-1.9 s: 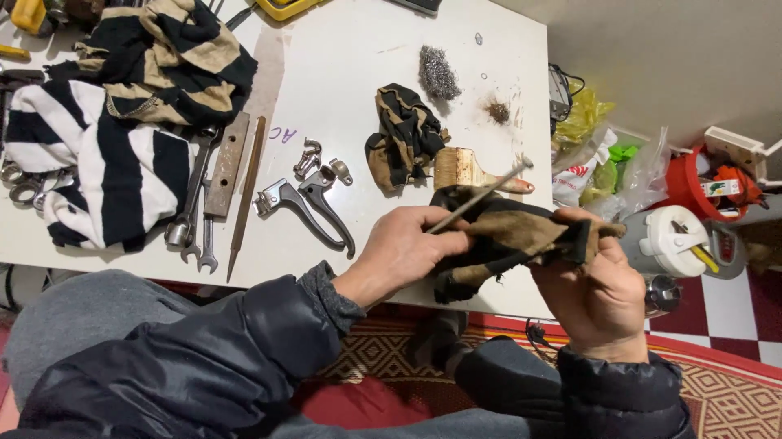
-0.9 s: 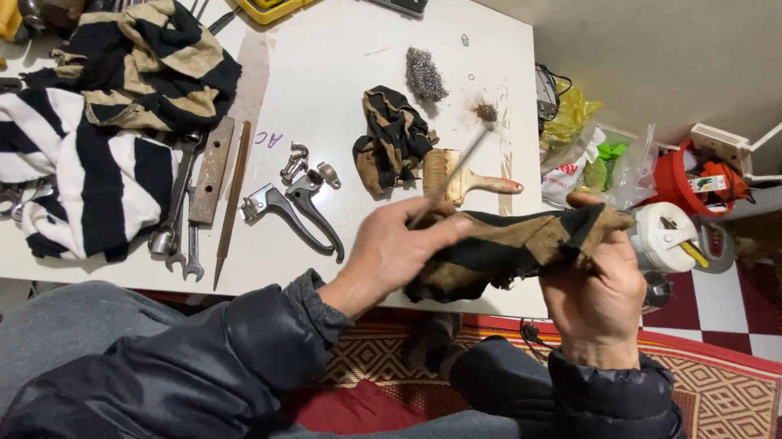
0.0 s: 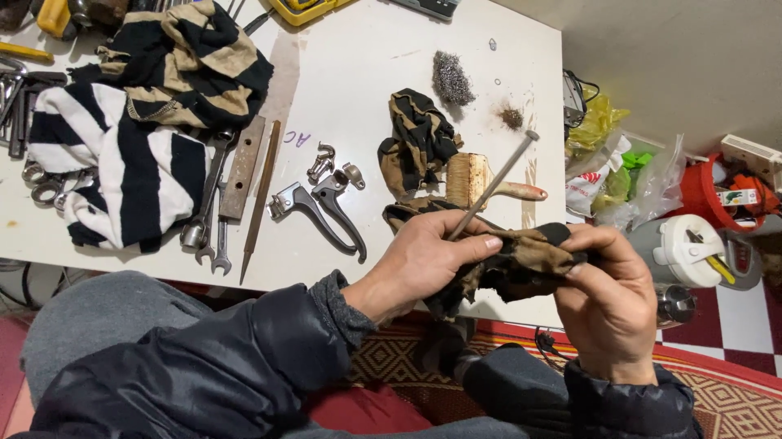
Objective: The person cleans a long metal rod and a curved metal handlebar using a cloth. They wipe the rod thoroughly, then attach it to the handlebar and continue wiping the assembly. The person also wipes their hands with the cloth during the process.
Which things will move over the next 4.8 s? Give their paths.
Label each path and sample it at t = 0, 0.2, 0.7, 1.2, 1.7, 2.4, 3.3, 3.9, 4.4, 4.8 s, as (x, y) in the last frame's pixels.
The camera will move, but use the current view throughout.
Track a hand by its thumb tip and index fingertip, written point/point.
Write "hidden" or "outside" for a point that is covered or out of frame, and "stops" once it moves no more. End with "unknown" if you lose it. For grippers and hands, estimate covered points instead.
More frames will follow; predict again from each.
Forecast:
long metal rod with bolt head: (459, 229) (465, 233) (470, 232) (451, 220) (451, 221) (501, 244) (457, 225) (420, 193) (405, 184) (401, 180)
black and tan striped rag: (501, 262) (501, 262) (498, 266) (489, 265) (493, 271) (517, 262) (517, 246) (490, 245) (494, 247) (498, 248)
left hand: (492, 246)/(491, 250) (491, 246)/(494, 252) (495, 244)/(502, 246) (474, 222)/(486, 229) (472, 223)/(478, 239) (494, 258)/(504, 253) (507, 251)/(482, 227) (448, 195)/(443, 214) (430, 177)/(428, 204) (430, 177)/(430, 199)
right hand: (571, 272)/(572, 249) (552, 267)/(556, 248) (529, 260)/(535, 219) (530, 254)/(516, 240) (560, 249)/(551, 240) (549, 222)/(556, 213) (570, 206)/(562, 190) (578, 257)/(568, 215) (611, 276)/(615, 248) (644, 267)/(654, 261)

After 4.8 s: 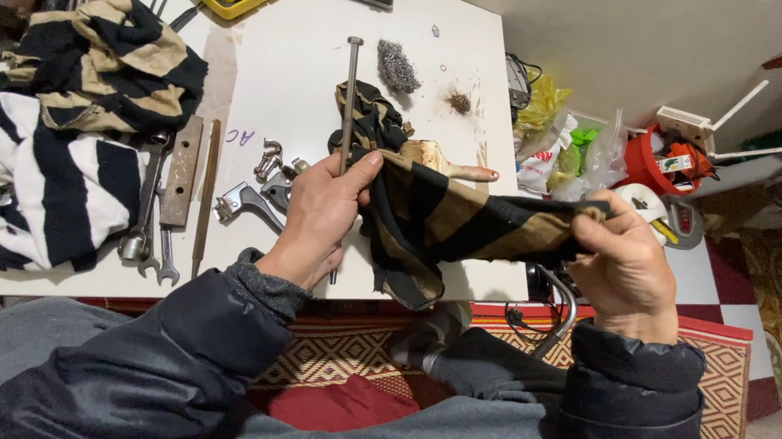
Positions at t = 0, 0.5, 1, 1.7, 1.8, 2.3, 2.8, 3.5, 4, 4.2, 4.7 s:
long metal rod with bolt head: (343, 163) (398, 164) (419, 206) (455, 222) (454, 228) (451, 222) (454, 221) (456, 234) (450, 227) stops
black and tan striped rag: (446, 222) (453, 236) (437, 246) (442, 224) (440, 222) (421, 225) (419, 220) (452, 220) (451, 230) stops
left hand: (372, 158)/(375, 181) (421, 188)/(430, 181) (440, 215)/(447, 228) (450, 236)/(456, 232) (451, 232)/(461, 239) (442, 232)/(454, 239) (457, 235)/(454, 231) (447, 243)/(454, 247) (448, 235)/(450, 234) (450, 238)/(444, 226) (448, 235)/(443, 224)
right hand: (582, 224)/(591, 218) (547, 213)/(539, 203) (472, 280)/(470, 225) (471, 232)/(481, 219) (470, 225)/(488, 215) (465, 213)/(475, 204) (464, 218)/(481, 201) (574, 187)/(530, 170) (512, 194)/(486, 183) (523, 191)/(487, 192) (531, 186)/(511, 176)

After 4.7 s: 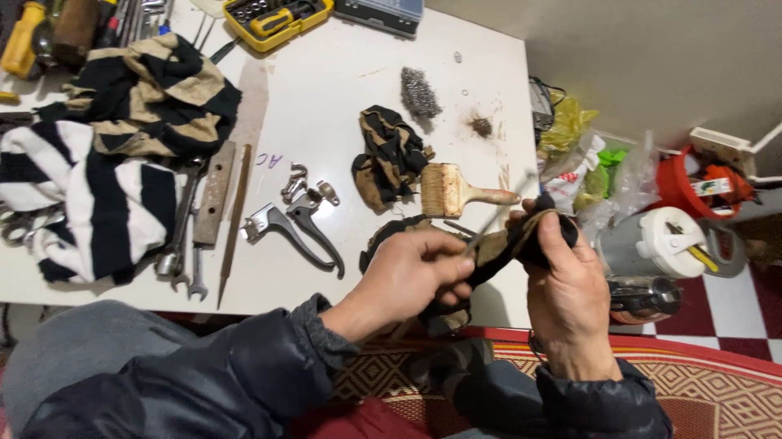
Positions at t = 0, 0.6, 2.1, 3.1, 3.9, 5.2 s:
long metal rod with bolt head: (466, 251) (414, 197) (391, 194) (358, 181) (321, 171) (388, 270)
black and tan striped rag: (477, 259) (426, 283) (408, 295) (464, 280) (479, 263) (488, 281)
left hand: (469, 263)/(464, 251) (426, 215)/(423, 213) (368, 146)/(381, 128) (350, 136)/(356, 119) (326, 134)/(339, 122) (436, 240)/(430, 235)
right hand: (552, 217)/(532, 207) (434, 277)/(439, 246) (445, 263)/(434, 272) (498, 252)/(489, 210) (382, 264)/(385, 246) (518, 249)/(519, 230)

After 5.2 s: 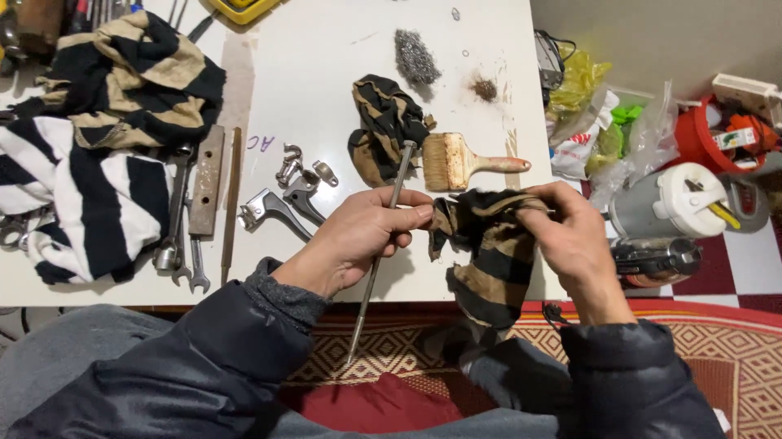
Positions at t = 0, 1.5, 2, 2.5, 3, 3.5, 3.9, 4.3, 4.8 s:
long metal rod with bolt head: (380, 246) (399, 221) (393, 256) (394, 253) (393, 251) (397, 244) stops
black and tan striped rag: (491, 250) (448, 272) (444, 266) (458, 259) (435, 272) stops
left hand: (428, 211)/(424, 205) (444, 218)/(440, 201) (437, 206)/(438, 234) (434, 189)/(435, 204) (431, 187)/(428, 199) (432, 192)/(437, 202) (431, 195)/(444, 205) (434, 194)/(443, 200) (435, 201)/(442, 202)
right hand: (522, 214)/(523, 194) (456, 226)/(453, 215) (455, 224)/(441, 226) (498, 204)/(500, 186) (442, 219)/(441, 205) (455, 213)/(457, 203) (456, 216)/(458, 205) (461, 211)/(464, 199) (459, 209)/(455, 203)

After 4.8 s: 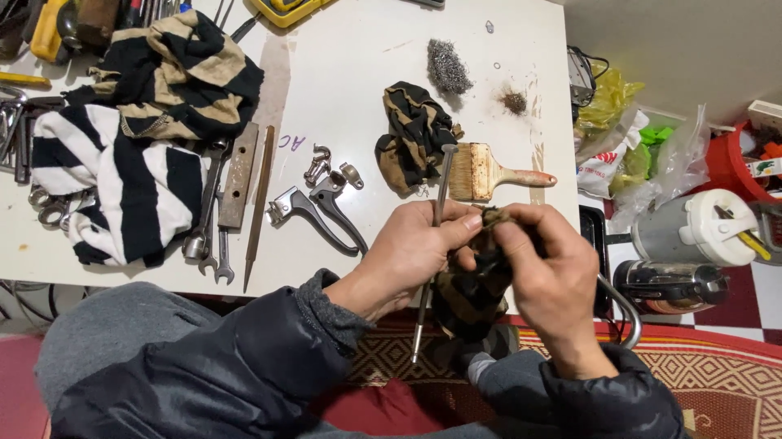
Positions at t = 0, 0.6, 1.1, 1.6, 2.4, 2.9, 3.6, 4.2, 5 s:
long metal rod with bolt head: (431, 252) (433, 250) (433, 250) (426, 248) (423, 241) (427, 248) (418, 250) (410, 250) (442, 251)
black and tan striped rag: (472, 283) (474, 279) (474, 284) (477, 276) (473, 278) (477, 283) (487, 259) (489, 258) (503, 249)
small metal cone nut: (487, 220) (490, 227) (488, 224) (486, 220) (478, 207) (480, 213) (465, 211) (460, 213) hidden
left hand: (475, 216)/(479, 217) (482, 223)/(487, 216) (483, 228)/(483, 223) (478, 217)/(476, 212) (466, 212)/(477, 203) (469, 214)/(487, 206) (454, 211)/(468, 208) (453, 212)/(457, 202) (471, 239)/(489, 233)
right hand: (499, 225)/(495, 219) (507, 206)/(509, 200) (498, 222)/(501, 216) (520, 218)/(528, 201) (514, 234)/(516, 217) (506, 245)/(506, 231) (546, 205)/(554, 175) (524, 291)/(525, 289) (514, 220)/(512, 218)

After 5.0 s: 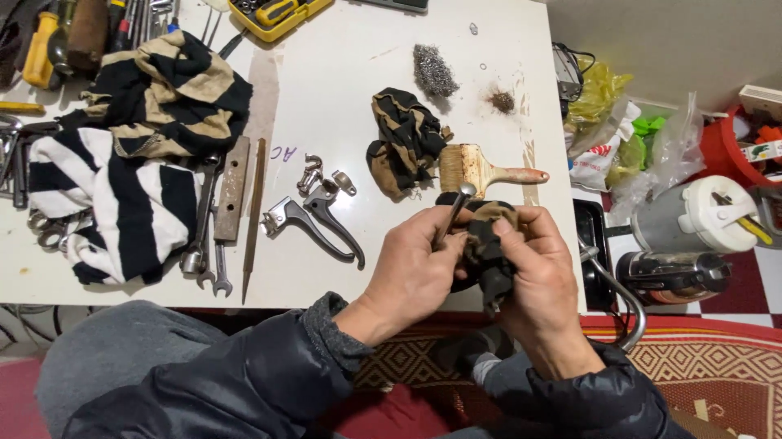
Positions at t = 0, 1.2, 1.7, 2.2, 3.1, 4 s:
long metal rod with bolt head: (431, 252) (427, 252) (415, 264) (443, 265) (485, 277) (746, 256)
black and tan striped rag: (489, 246) (489, 260) (491, 239) (499, 228) stops
small metal cone nut: hidden hidden (466, 221) (466, 214) (451, 194) (447, 186)
left hand: (459, 238)/(477, 232) (470, 243)/(475, 229) (460, 216)/(462, 213) (461, 205)/(464, 209) (439, 185)/(450, 192) (438, 178)/(451, 197)
right hand: (498, 217)/(497, 215) (488, 247)/(494, 227) (503, 231)/(510, 218) (492, 270)/(455, 264) (477, 313)/(479, 288) outside

